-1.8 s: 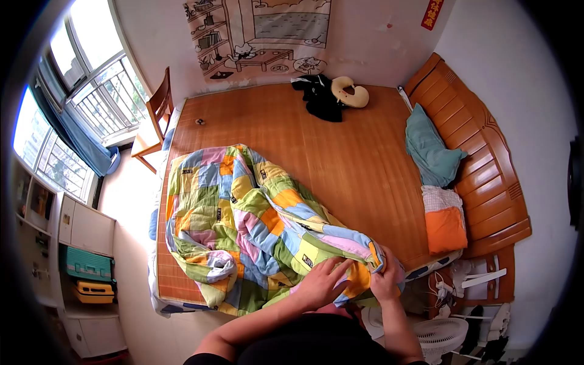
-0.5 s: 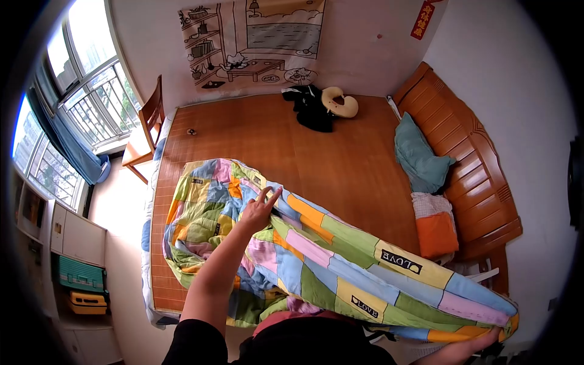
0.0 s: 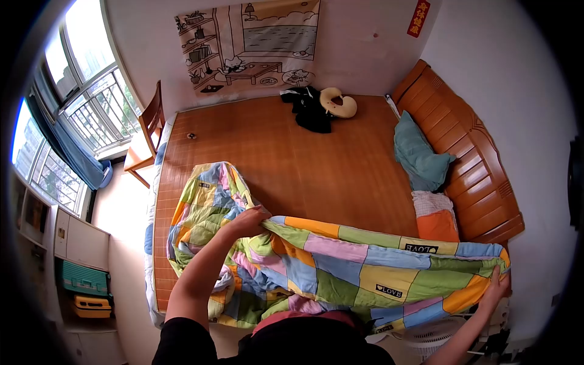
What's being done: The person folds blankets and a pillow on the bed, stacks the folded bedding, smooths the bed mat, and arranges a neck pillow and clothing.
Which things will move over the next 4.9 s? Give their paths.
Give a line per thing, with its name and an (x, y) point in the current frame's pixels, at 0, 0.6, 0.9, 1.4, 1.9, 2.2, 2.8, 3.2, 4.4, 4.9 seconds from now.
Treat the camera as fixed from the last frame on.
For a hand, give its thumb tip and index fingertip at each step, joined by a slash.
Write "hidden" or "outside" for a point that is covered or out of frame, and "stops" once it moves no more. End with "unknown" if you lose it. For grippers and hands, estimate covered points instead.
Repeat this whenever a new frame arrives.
colorful patchwork quilt: (287, 260) (221, 223) (212, 264) (230, 255) (245, 241) (289, 201) (295, 254) (289, 252) (278, 126) (281, 244)
left hand: (265, 229)/(272, 220) (133, 319)/(135, 304) (149, 340)/(153, 330) (197, 342)/(189, 337) (155, 286)/(157, 283) (75, 226)/(85, 218) (227, 316)/(223, 312) (222, 331)/(207, 319) (102, 174)/(108, 170) (204, 297)/(200, 300)
right hand: (500, 266)/(503, 259) (161, 105)/(167, 70) (254, 204)/(254, 194) (308, 282)/(315, 281) (340, 224)/(335, 225) (435, 157)/(426, 156) (397, 270)/(393, 264) (360, 285)/(366, 280) (461, 159)/(455, 168) (373, 278)/(383, 277)

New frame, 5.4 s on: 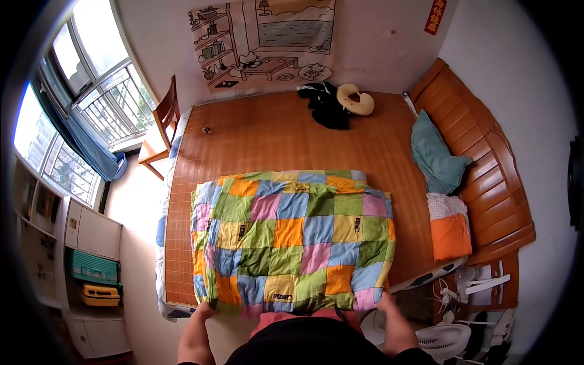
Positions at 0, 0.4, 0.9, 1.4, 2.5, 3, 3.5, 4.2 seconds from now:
colorful patchwork quilt: (292, 242) (294, 238) (290, 141) (290, 194) (298, 242) (240, 252) (241, 254) (260, 248)
left hand: (221, 315)/(212, 309) (213, 301)/(209, 299) (104, 165)/(109, 160) (143, 265)/(148, 260) (230, 316)/(216, 306) (276, 324)/(271, 306) (209, 321)/(209, 318) (231, 310)/(215, 301)
right hand: (373, 308)/(382, 294) (373, 301)/(384, 292) (483, 111)/(475, 107) (449, 202)/(453, 205) (387, 280)/(395, 279) (254, 291)/(264, 276) (245, 334)/(245, 327) (295, 308)/(317, 303)

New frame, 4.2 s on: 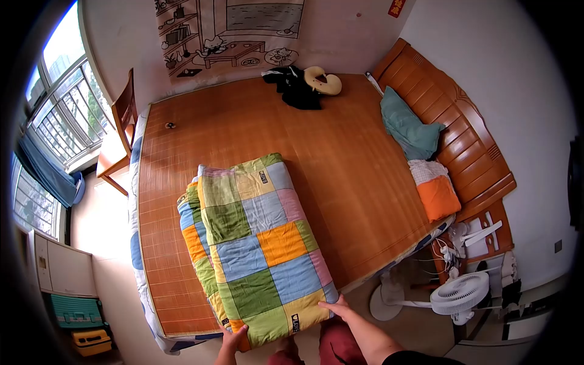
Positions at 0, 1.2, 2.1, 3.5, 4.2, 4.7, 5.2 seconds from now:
colorful patchwork quilt: (260, 246) (354, 194) (360, 149) (355, 155) stops
teal pillow: (409, 128) (409, 128) (409, 128) (425, 160) (364, 244) (379, 231) (370, 235)
left hand: (246, 327)/(221, 322) (334, 248)/(317, 237) (359, 190)/(350, 177) (385, 193)/(375, 192) (291, 262)/(274, 266) (318, 280)/(307, 269) (369, 261)/(370, 247)
right hand: (319, 303)/(337, 292) (399, 243)/(401, 242) (404, 174)/(405, 175) (443, 173)/(437, 171) (399, 240)/(411, 223) (431, 229)/(431, 226) (378, 257)/(375, 243)

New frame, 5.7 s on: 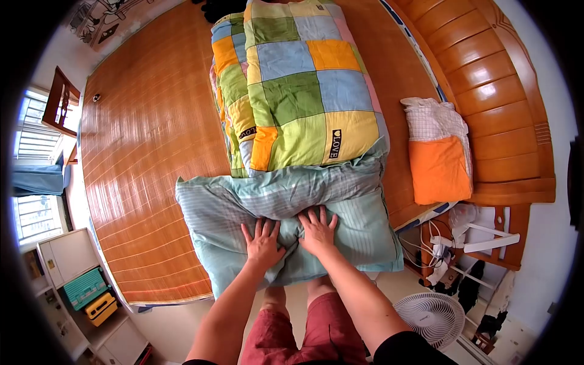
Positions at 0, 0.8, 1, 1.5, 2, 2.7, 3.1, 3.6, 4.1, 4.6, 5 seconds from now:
teal pillow: (290, 226) (277, 229) (269, 205) (297, 73) stops
orange and white checked blanket: (438, 152) (438, 152) (438, 152) (438, 152) (438, 152) (451, 144) (385, 198) (376, 210) (412, 281) (345, 143) (254, 162)
left hand: (283, 249)/(276, 222) (182, 250)/(176, 240) (108, 177)/(98, 163) (296, 204)/(288, 175) (255, 276)/(254, 269) (306, 277)/(303, 269) (353, 251)/(342, 238) (337, 260)/(337, 252) (219, 323)/(217, 307) (229, 315)/(224, 296) (238, 280)/(235, 265)
right hand: (302, 238)/(301, 214) (361, 247)/(363, 239) (395, 260)/(394, 240) (337, 168)/(340, 165) (420, 215)/(420, 215) (463, 162)/(466, 159) (363, 270)/(362, 257) (373, 238)/(380, 232) (533, 263)/(537, 242) (549, 204)/(538, 159) (312, 147)/(284, 135)

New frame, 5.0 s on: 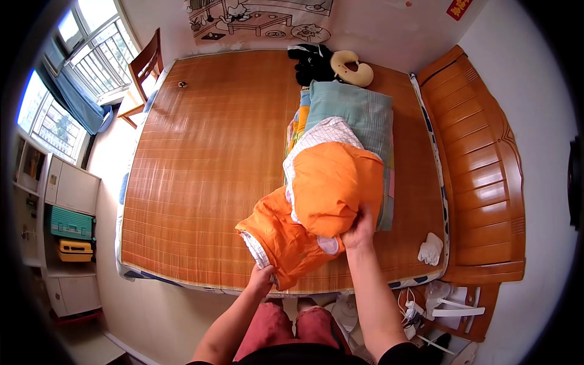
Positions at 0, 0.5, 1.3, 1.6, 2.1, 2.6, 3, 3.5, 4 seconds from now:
orange and white checked blanket: (315, 201) (297, 225) (303, 240) (324, 244) (371, 294) (365, 203) (409, 76) (358, 154) (358, 154)
left hand: (275, 269)/(277, 259) (254, 271)/(265, 264) (267, 316)/(263, 301) (251, 251)/(238, 233) (211, 248)/(286, 247) (334, 154)/(332, 133) (383, 69)/(382, 35) (272, 268)/(262, 258) (281, 215)/(269, 209)
right hand: (361, 200)/(350, 191) (297, 266)/(291, 262) (375, 221)/(366, 220) (372, 263)/(366, 248) (458, 327)/(462, 281) (488, 159)/(485, 151) (521, 138)/(520, 117) (388, 259)/(387, 256) (359, 245)/(361, 241)

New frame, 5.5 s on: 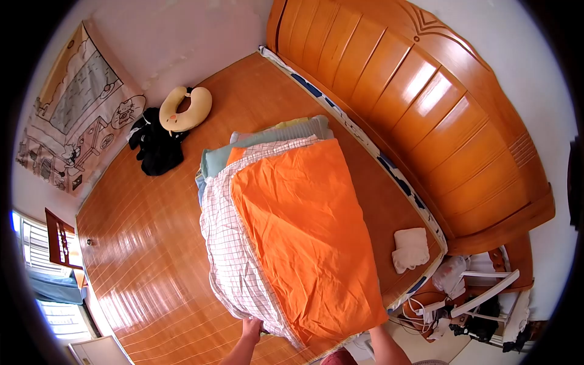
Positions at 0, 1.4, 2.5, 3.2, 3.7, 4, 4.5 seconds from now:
colorful patchwork quilt: (287, 126) (272, 154) stops
teal pillow: (255, 141) (214, 92) stops
orange and white checked blanket: (292, 237) (287, 119) stops
cream U-shaped neck pillow: (185, 110) (185, 110) (185, 110) (185, 110) (181, 108) (176, 128) (185, 211)
black garment with white stripes: (157, 143) (157, 143) (157, 143) (157, 143) (157, 143) (156, 162) (158, 216)
left hand: (260, 318)/(261, 316) (287, 344)/(278, 326) (184, 322)/(173, 314) (148, 236)/(135, 237) stops
right hand: (372, 293)/(370, 287) (332, 296)/(338, 279) (211, 283)/(216, 258) (185, 197)/(185, 182) (177, 130)/(174, 121) (171, 148)/(168, 143) (190, 240)/(183, 234)

